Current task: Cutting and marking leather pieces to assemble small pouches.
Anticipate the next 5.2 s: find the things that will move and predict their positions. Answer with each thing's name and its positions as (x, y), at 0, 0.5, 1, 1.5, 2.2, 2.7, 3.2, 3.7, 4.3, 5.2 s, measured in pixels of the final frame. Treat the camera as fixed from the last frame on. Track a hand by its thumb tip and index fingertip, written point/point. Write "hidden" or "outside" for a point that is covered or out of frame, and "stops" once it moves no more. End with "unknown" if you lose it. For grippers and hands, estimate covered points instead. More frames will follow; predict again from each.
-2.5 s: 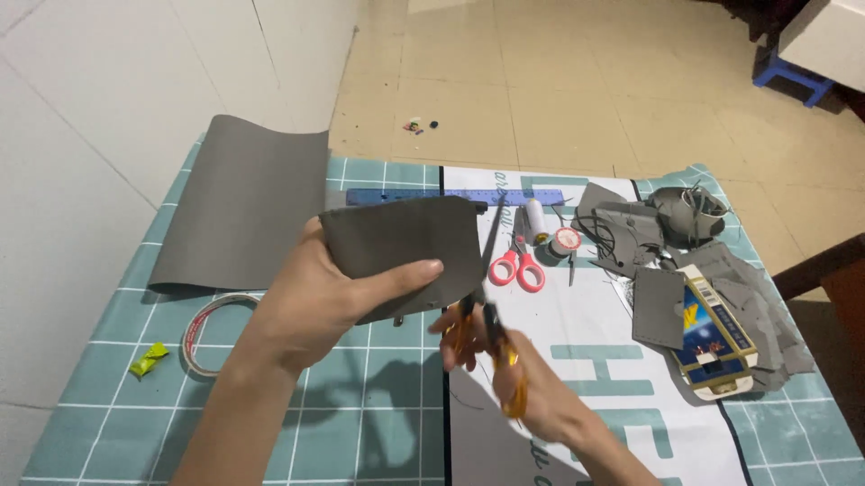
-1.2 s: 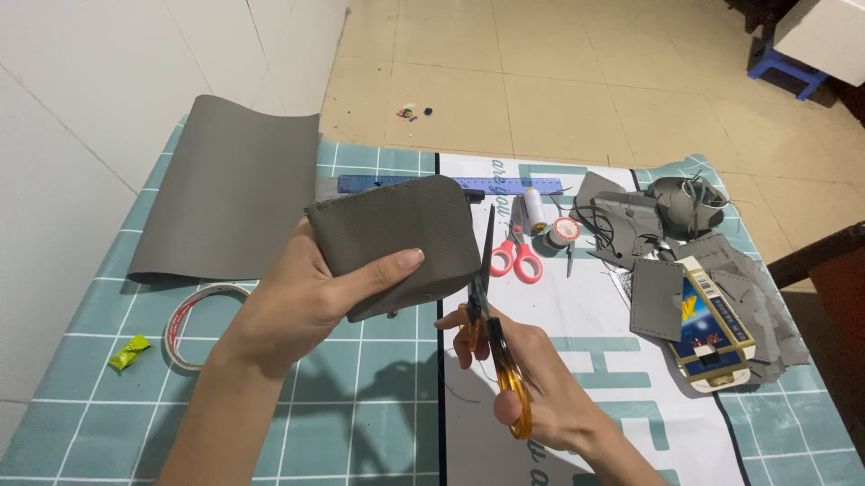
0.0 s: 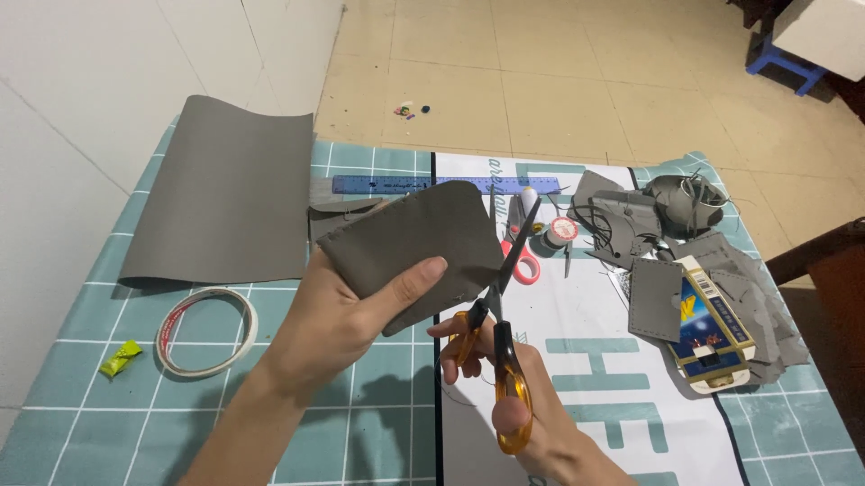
gray leather pouch with rounded flap: (412, 252) (427, 257) (406, 250) (390, 248) (377, 248) (378, 249) (376, 249) (399, 264) (400, 264) (421, 283)
large orange-handled scissors: (493, 305) (505, 305) (494, 310) (490, 321) (483, 324) (485, 325) (481, 323) (492, 317) (492, 316) (506, 317)
left hand: (440, 260)/(445, 245) (453, 265)/(456, 234) (431, 261)/(438, 241) (416, 258)/(427, 233) (405, 259)/(409, 242) (404, 260)/(410, 240) (402, 260)/(406, 236) (417, 273)/(410, 248) (420, 272)/(418, 245) (439, 294)/(454, 269)
right hand: (527, 401)/(430, 338) (541, 402)/(441, 334) (505, 395)/(459, 347) (502, 404)/(461, 372) (502, 411)/(468, 387) (495, 407)/(472, 388) (477, 392)/(470, 387) (505, 389)/(477, 386) (490, 383)/(483, 385) (513, 378)/(493, 387)

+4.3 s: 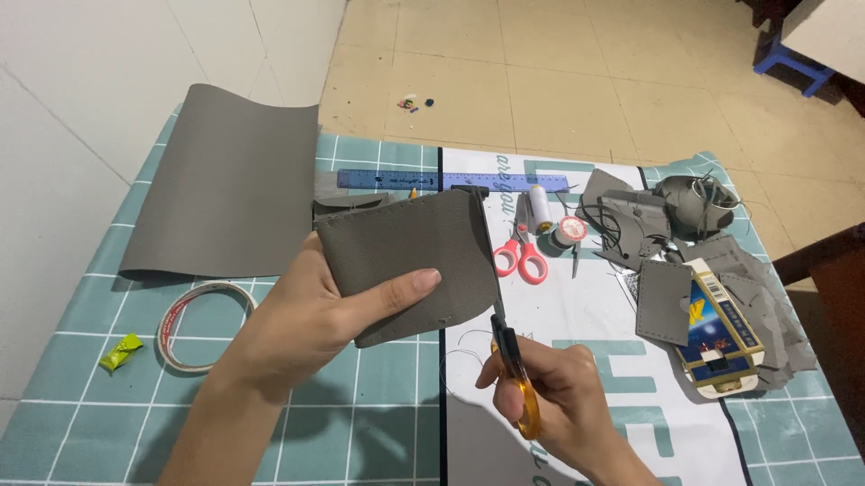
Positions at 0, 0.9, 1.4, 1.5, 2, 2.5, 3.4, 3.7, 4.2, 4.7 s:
gray leather pouch with rounded flap: (409, 265) (430, 284) (425, 285) (421, 282) (362, 203) (383, 218) (398, 250) (402, 252) (405, 261) (405, 260)
large orange-handled scissors: (501, 319) (517, 321) (514, 320) (512, 315) (553, 284) (534, 290) (506, 320) stops
left hand: (432, 274)/(428, 245) (451, 297)/(464, 270) (441, 296)/(461, 257) (438, 291)/(444, 256) (366, 202)/(366, 176) (388, 213)/(398, 184) (429, 270)/(427, 222) (433, 274)/(440, 238) (434, 282)/(440, 247) (435, 281)/(438, 246)
right hand: (500, 388)/(490, 388) (525, 385)/(501, 391) (515, 382)/(505, 395) (517, 371)/(500, 394) (612, 352)/(491, 354) (577, 351)/(485, 350) (537, 385)/(474, 362) (540, 390)/(475, 363) (539, 393)/(474, 373) (538, 397)/(475, 371)

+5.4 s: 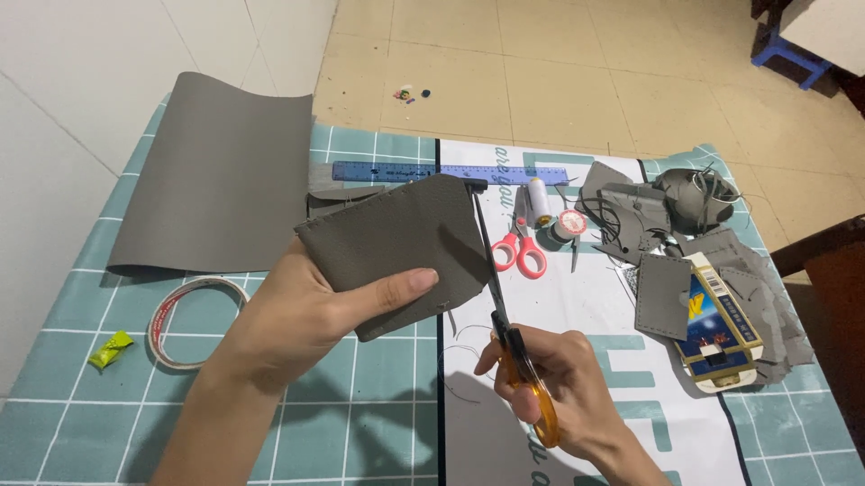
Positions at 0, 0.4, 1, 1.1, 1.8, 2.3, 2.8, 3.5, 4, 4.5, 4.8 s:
gray leather pouch with rounded flap: (396, 254) (395, 253) (392, 253) (392, 253) (417, 284) (420, 284) (419, 283) (340, 197) (342, 204) (317, 197) (307, 194)
large orange-handled scissors: (503, 317) (504, 318) (503, 320) (503, 318) (518, 317) (517, 317) (516, 314) (558, 312) (567, 326) (578, 340) (578, 340)
thin gray leather offcut strip: (453, 323) (453, 323) (453, 323) (453, 323) (453, 323) (453, 323) (453, 323) (453, 323) (453, 323) (429, 307) (416, 298)
left hand: (428, 279)/(425, 244) (426, 274)/(427, 232) (423, 274)/(429, 232) (422, 273)/(428, 232) (445, 308)/(454, 269) (445, 309)/(459, 266) (445, 307)/(459, 262) (344, 174)/(339, 152) (342, 173)/(340, 161) (305, 156)/(329, 162) (301, 149)/(320, 153)
right hand: (520, 389)/(485, 380) (508, 384)/(492, 386) (509, 388)/(480, 380) (497, 376)/(482, 381) (530, 378)/(484, 371) (512, 379)/(485, 370) (508, 368)/(488, 372) (568, 356)/(579, 342) (574, 333)/(582, 308) (457, 324)/(463, 311) (446, 294)/(456, 289)

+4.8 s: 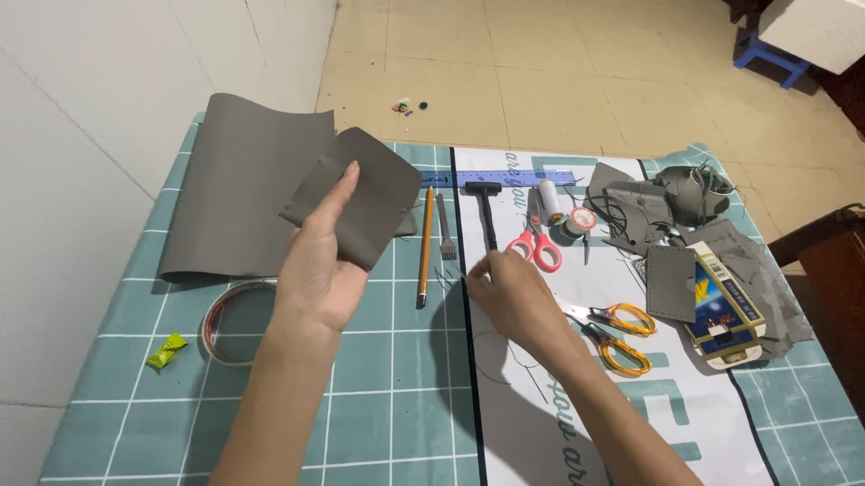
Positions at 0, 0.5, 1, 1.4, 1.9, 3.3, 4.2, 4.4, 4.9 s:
gray leather pouch with rounded flap: (354, 197) (348, 197) (358, 203) (400, 218) (492, 258) (524, 272) (532, 291) (523, 286) (505, 279)
thin gray leather offcut strip: (466, 279) (430, 275) (573, 222) (651, 192) hidden hidden hidden hidden hidden
left hand: (354, 157)/(361, 161) (349, 155)/(353, 167) (358, 166)/(365, 172) (411, 184)/(408, 191) (493, 279)/(521, 224) (503, 268)/(501, 248) (516, 288)/(509, 242) (503, 279)/(497, 247) (501, 276)/(487, 247)
right hand: (469, 289)/(477, 284) (450, 281)/(452, 271) (465, 291)/(463, 287) (662, 207)/(662, 202) (513, 256)/(502, 269) (531, 275)/(523, 229) (560, 289)/(541, 272) (570, 277)/(545, 235) (532, 288)/(533, 223)

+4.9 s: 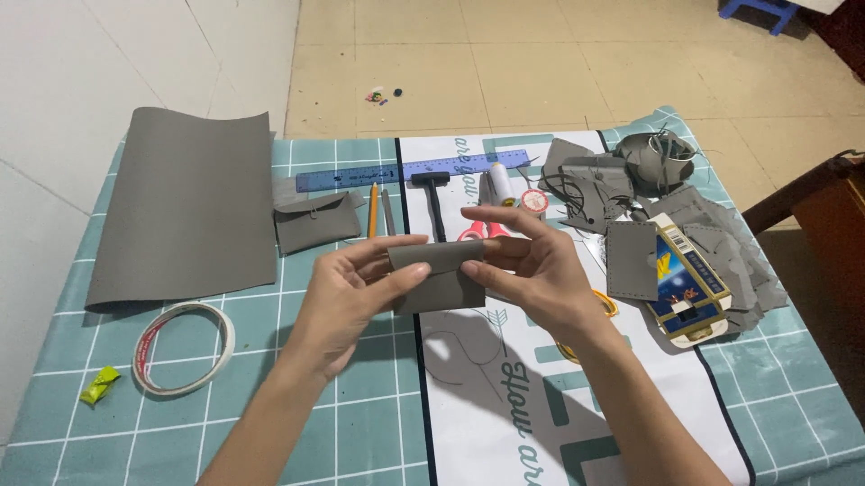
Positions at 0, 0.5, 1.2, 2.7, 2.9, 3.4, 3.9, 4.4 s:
gray leather pouch with rounded flap: (438, 277) (430, 275) (424, 288) (393, 253) (396, 261) (406, 307) (426, 310) (423, 316)
large orange-handled scissors: (573, 329) (573, 329) (573, 329) (561, 314) (614, 325) (569, 338) (450, 341) (456, 337)
left hand: (427, 276)/(419, 243) (436, 273)/(423, 243) (414, 270)/(412, 255) (375, 244)/(374, 212) (375, 243)/(378, 219) (405, 289)/(419, 263) (432, 294)/(435, 266) (436, 308)/(434, 275)
right hand: (467, 283)/(465, 213) (463, 259)/(464, 229) (471, 250)/(460, 231) (601, 355)/(611, 344) (661, 358)/(653, 352) (576, 391)/(530, 362) (472, 396)/(446, 395) (485, 392)/(454, 398)

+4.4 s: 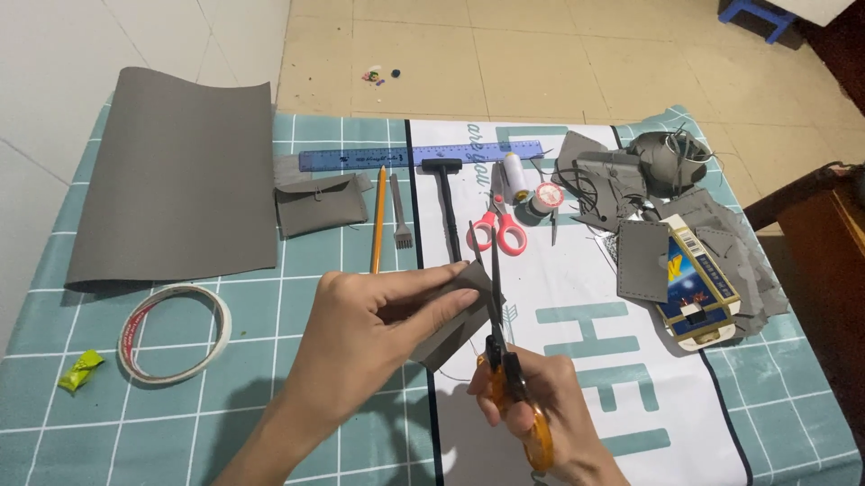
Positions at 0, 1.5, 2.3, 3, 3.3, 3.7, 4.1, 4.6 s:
gray leather pouch with rounded flap: (453, 315) (438, 305) (433, 307) (436, 313) (434, 308) (418, 302) (403, 286) (390, 278)
large orange-handled scissors: (497, 340) (498, 339) (511, 369) (492, 376) (498, 373) (577, 320) (575, 316) (594, 329)
left hand: (468, 306)/(464, 271) (453, 289)/(448, 262) (443, 281)/(448, 249) (442, 283)/(450, 253) (441, 276)/(447, 246) (433, 266)/(421, 268) (414, 246)/(412, 243) (402, 234)/(390, 225)
right hand: (522, 399)/(473, 398) (491, 378)/(490, 405) (512, 405)/(505, 430) (502, 415)/(490, 443) (503, 403)/(496, 446) (588, 349)/(599, 335) (564, 318)/(562, 301) (491, 260)/(481, 258)

